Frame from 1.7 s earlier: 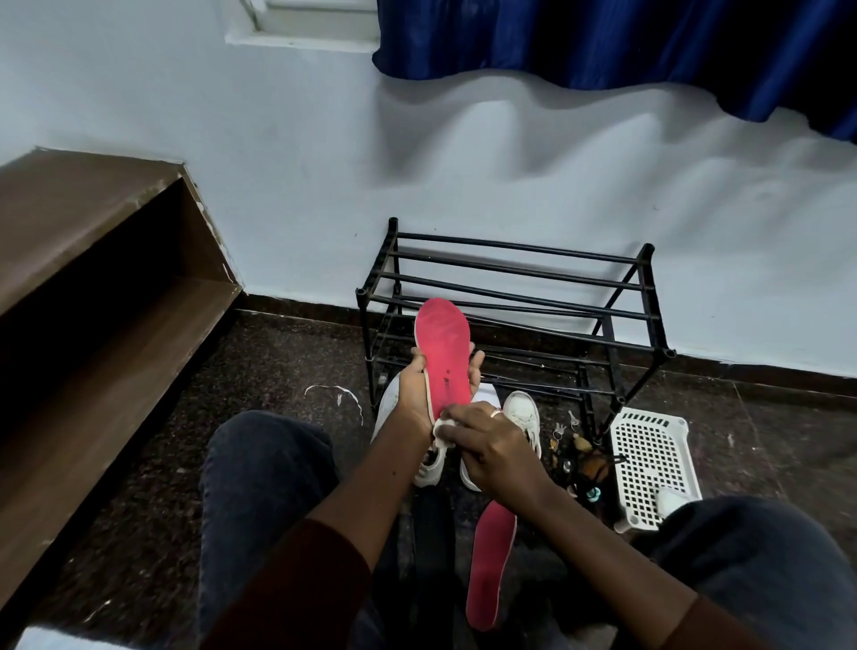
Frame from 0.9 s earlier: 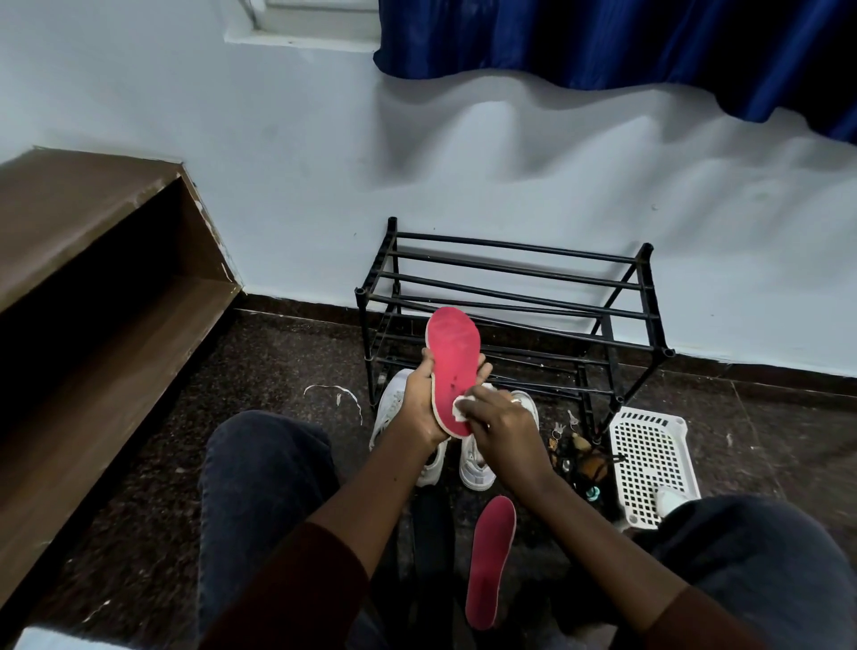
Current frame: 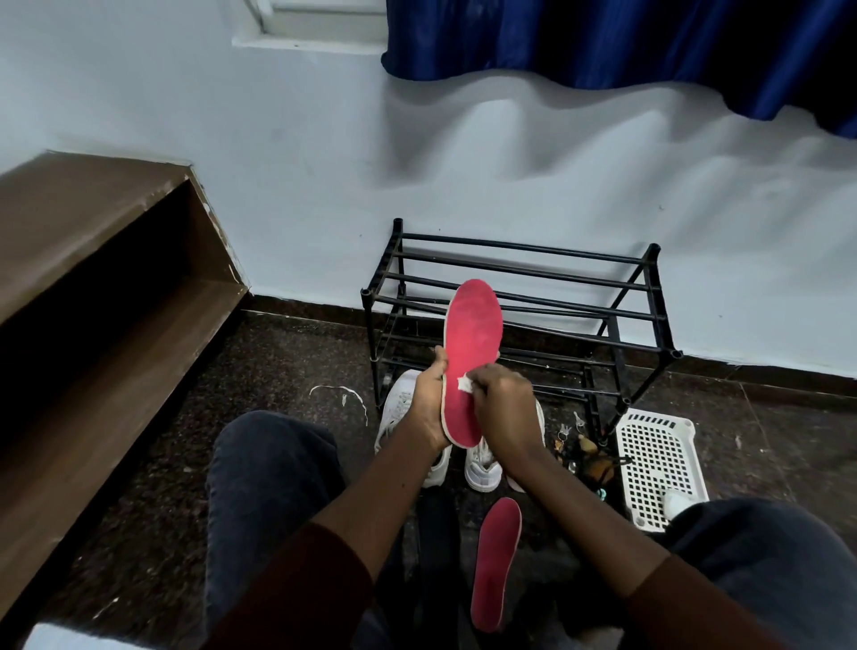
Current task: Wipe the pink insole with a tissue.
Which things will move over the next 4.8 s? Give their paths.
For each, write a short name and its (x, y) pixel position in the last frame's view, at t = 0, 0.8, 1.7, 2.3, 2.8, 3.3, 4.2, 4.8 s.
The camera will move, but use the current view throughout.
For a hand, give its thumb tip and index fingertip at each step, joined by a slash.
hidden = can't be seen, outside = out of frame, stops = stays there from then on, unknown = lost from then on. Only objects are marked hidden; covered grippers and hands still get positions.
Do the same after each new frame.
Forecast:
pink insole: (469, 359) (475, 354) (475, 382) (470, 373) (456, 376) (462, 391) (444, 427) (451, 428)
crumpled white tissue: (465, 383) (453, 381) (477, 370) (479, 386) (475, 399) (472, 415) (462, 391) (466, 382)
left hand: (440, 348)/(495, 359) (447, 355)/(496, 368) (456, 371)/(499, 380) (448, 367)/(497, 377) (431, 368)/(479, 380) (437, 351)/(486, 365) (431, 362)/(487, 369) (433, 380)/(470, 389)
right hand: (480, 388)/(467, 390) (466, 383)/(456, 387) (491, 377)/(482, 378) (495, 390)/(483, 389) (481, 405)/(475, 401) (474, 418)/(475, 413) (476, 400)/(460, 382) (473, 383)/(475, 394)

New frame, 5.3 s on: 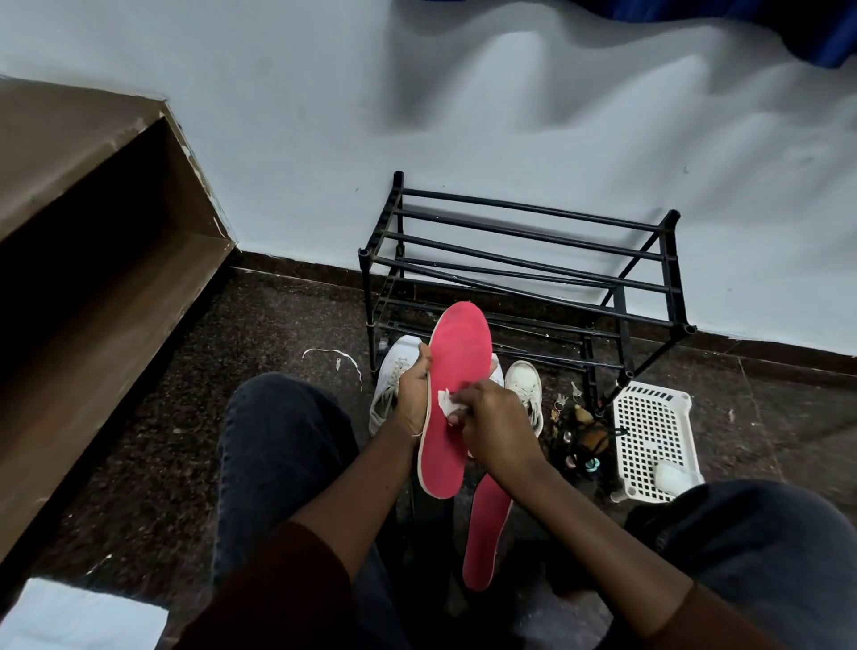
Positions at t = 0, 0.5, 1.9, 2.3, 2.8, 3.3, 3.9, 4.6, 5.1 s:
pink insole: (454, 389) (448, 407) (454, 420) (453, 417) (456, 422) (468, 416) (469, 409) (467, 408) (466, 392)
crumpled white tissue: (449, 402) (443, 379) (445, 367) (440, 394) (455, 363) (477, 338) (468, 377) (465, 378) (492, 361)
left hand: (424, 342)/(476, 367) (452, 348)/(473, 373) (481, 366)/(492, 367) (439, 350)/(473, 381) (465, 360)/(476, 376) (463, 343)/(502, 357) (461, 340)/(498, 365) (450, 337)/(497, 357) (439, 327)/(487, 350)
right hand: (461, 409)/(453, 401) (460, 388)/(448, 382) (468, 373)/(449, 360) (461, 402)/(446, 396) (470, 365)/(462, 362) (482, 344)/(484, 340) (478, 385)/(477, 387) (469, 388)/(470, 385) (495, 363)/(498, 370)

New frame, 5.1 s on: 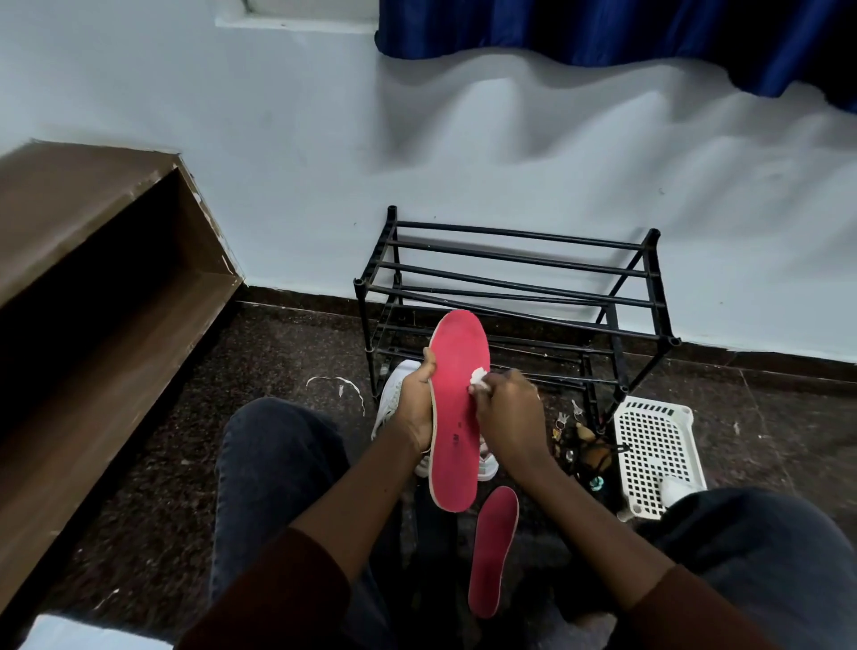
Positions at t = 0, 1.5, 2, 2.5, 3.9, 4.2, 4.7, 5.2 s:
pink insole: (455, 409) (443, 424) (455, 438) (454, 450) (462, 456) (454, 457) (459, 469) (453, 465)
crumpled white tissue: (478, 378) (470, 413) (477, 360) (458, 394) (492, 351) (460, 385) (481, 368) (459, 383)
left hand: (427, 348)/(474, 369) (418, 338)/(445, 327) (440, 349)/(488, 366) (439, 354)/(471, 345) (449, 357)/(505, 378) (443, 355)/(488, 369) (445, 371)/(500, 385) (439, 373)/(488, 384)
right hand: (480, 380)/(484, 386) (458, 423)/(477, 423) (475, 355)/(472, 351) (477, 404)/(458, 398) (498, 358)/(493, 348) (466, 388)/(460, 380) (490, 372)/(481, 370) (473, 390)/(460, 382)

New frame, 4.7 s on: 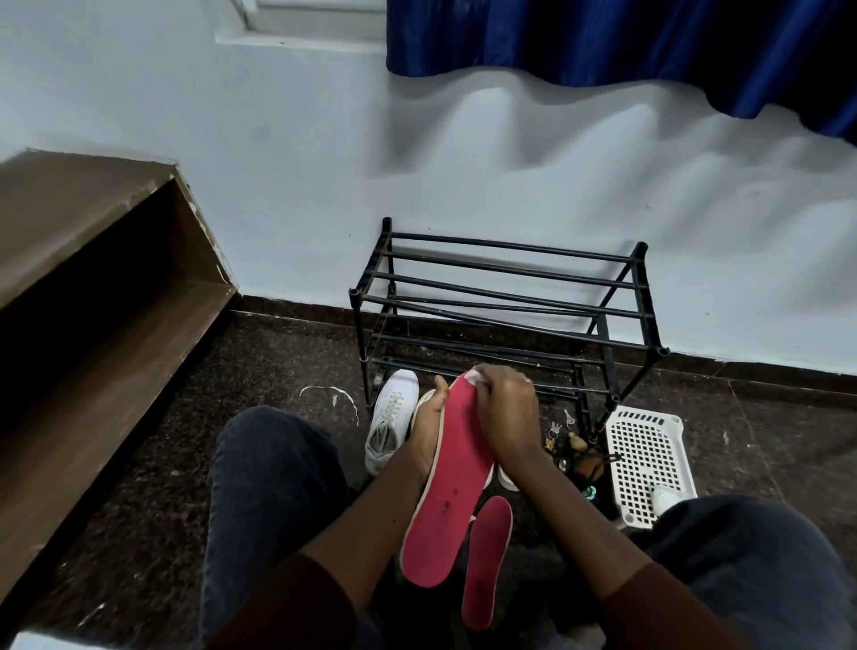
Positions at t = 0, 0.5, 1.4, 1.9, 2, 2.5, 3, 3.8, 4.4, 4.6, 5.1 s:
pink insole: (453, 477) (447, 474) (447, 469) (448, 467) (444, 461) (441, 459) (438, 456) (444, 456) (456, 439) (456, 437) (447, 433)
crumpled white tissue: (474, 377) (453, 392) (448, 382) (442, 400) (434, 410) (447, 371) (431, 426) (444, 408) (466, 348) (462, 346) (436, 400)
left hand: (439, 380)/(493, 394) (433, 382)/(481, 393) (449, 381)/(478, 386) (452, 368)/(484, 372) (441, 368)/(478, 364) unknown
right hand: (483, 381)/(474, 379) (467, 399)/(453, 390) (461, 389)/(449, 384) (462, 411)/(438, 405) (455, 423)/(429, 415) (460, 373)/(442, 367) (450, 434)/(427, 424) (453, 415)/(439, 411) (478, 348)/(471, 347) (480, 350)/(466, 346) (450, 408)/(436, 403)

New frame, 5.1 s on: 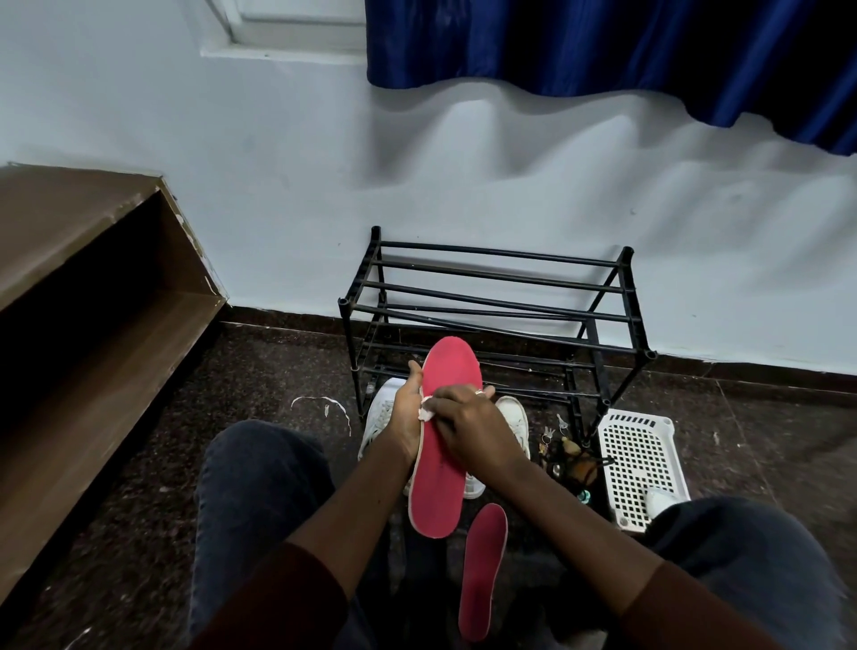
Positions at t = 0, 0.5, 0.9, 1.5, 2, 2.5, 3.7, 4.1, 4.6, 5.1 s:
pink insole: (438, 442) (446, 440) (445, 437) (431, 410) (445, 402) (434, 367) (439, 372) (422, 351) (428, 366) (448, 387)
crumpled white tissue: (426, 409) (453, 350) (466, 350) (409, 426) (430, 352) (417, 417) (432, 382) (411, 392) (431, 390) (451, 438)
left hand: (422, 365)/(470, 392) (424, 365)/(473, 372) (423, 362)/(477, 378) (402, 350)/(461, 364) (420, 356)/(466, 368) (396, 339)/(457, 348) (407, 341)/(466, 356) (400, 341)/(458, 349) (403, 348)/(463, 361) (412, 361)/(476, 368)
right hand: (441, 417)/(427, 412) (469, 349)/(457, 350) (480, 353)/(468, 354) (428, 440)/(410, 431) (441, 356)/(432, 354) (431, 441)/(418, 428) (447, 393)/(433, 384) (422, 405)/(410, 400) (443, 404)/(430, 398) (467, 467)/(450, 454)

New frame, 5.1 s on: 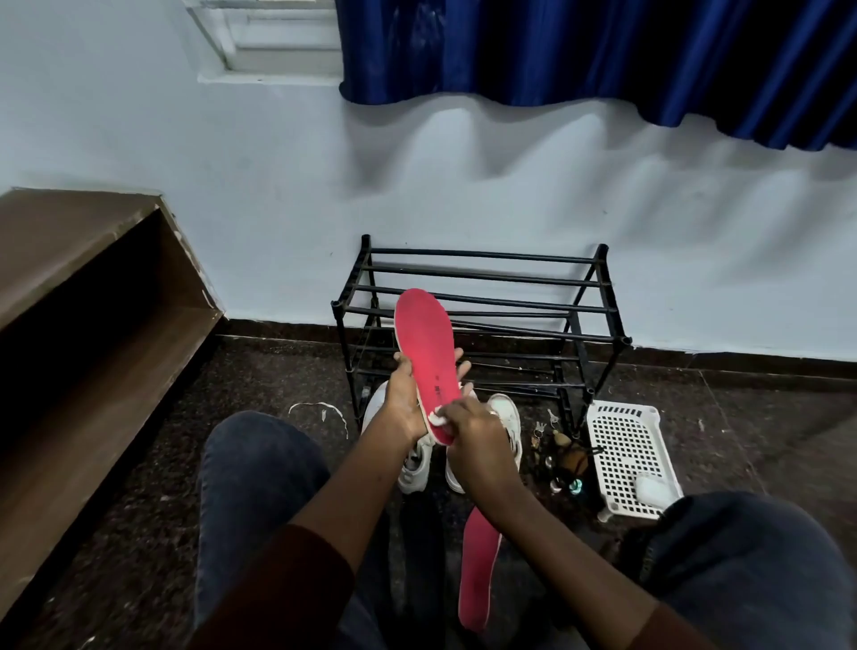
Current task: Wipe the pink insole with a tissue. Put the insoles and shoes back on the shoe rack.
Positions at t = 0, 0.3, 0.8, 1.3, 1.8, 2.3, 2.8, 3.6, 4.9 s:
pink insole: (431, 363) (466, 381) (505, 420) (540, 490) (532, 546) (529, 553) (530, 568) stops
crumpled white tissue: (438, 417) (477, 424) (532, 488) (551, 499) (541, 552) (537, 567) (546, 568) (665, 483) (629, 482)
left hand: (401, 350)/(461, 355) (436, 362)/(495, 377) (478, 396)/(534, 419) (529, 476)/(533, 476) (514, 550)/(526, 544) (510, 559)/(517, 556) (507, 541)/(510, 543) (630, 482)/(635, 482) (391, 555)/(381, 544)
right hand: (454, 442)/(437, 431) (479, 419)/(474, 416) (531, 487)/(525, 473) (548, 510)/(549, 503) (547, 557)/(557, 570) (540, 571)/(541, 578) (546, 572)/(548, 576) (667, 487)/(673, 487) (432, 572)/(441, 571)

